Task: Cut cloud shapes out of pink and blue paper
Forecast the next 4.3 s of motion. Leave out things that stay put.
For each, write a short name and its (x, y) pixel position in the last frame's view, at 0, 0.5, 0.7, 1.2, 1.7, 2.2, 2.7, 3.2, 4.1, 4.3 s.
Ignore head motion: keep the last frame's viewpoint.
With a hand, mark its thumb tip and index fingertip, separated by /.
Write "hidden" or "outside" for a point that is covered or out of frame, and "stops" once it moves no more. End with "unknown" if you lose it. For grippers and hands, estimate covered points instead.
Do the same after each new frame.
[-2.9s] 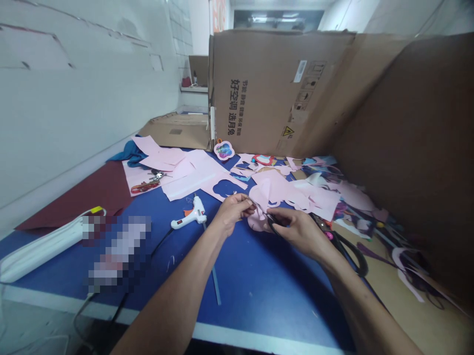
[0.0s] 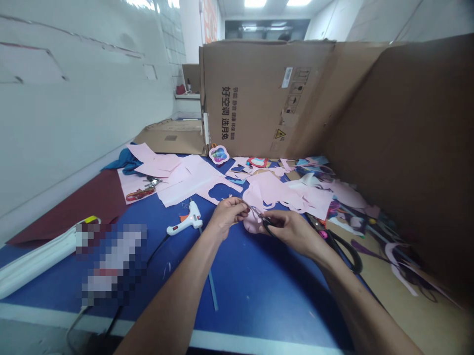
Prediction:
pink paper piece: (253, 201) (252, 201) (252, 201) (253, 201) (252, 202) (252, 209) stops
left hand: (248, 207)/(247, 208) (248, 206)/(246, 207) (249, 206)/(246, 208) (252, 206)/(246, 208) (252, 205)/(248, 207) (259, 212)/(256, 213) (258, 214)/(253, 211) (251, 208)/(248, 208) (251, 205)/(245, 204) (249, 206)/(244, 203)

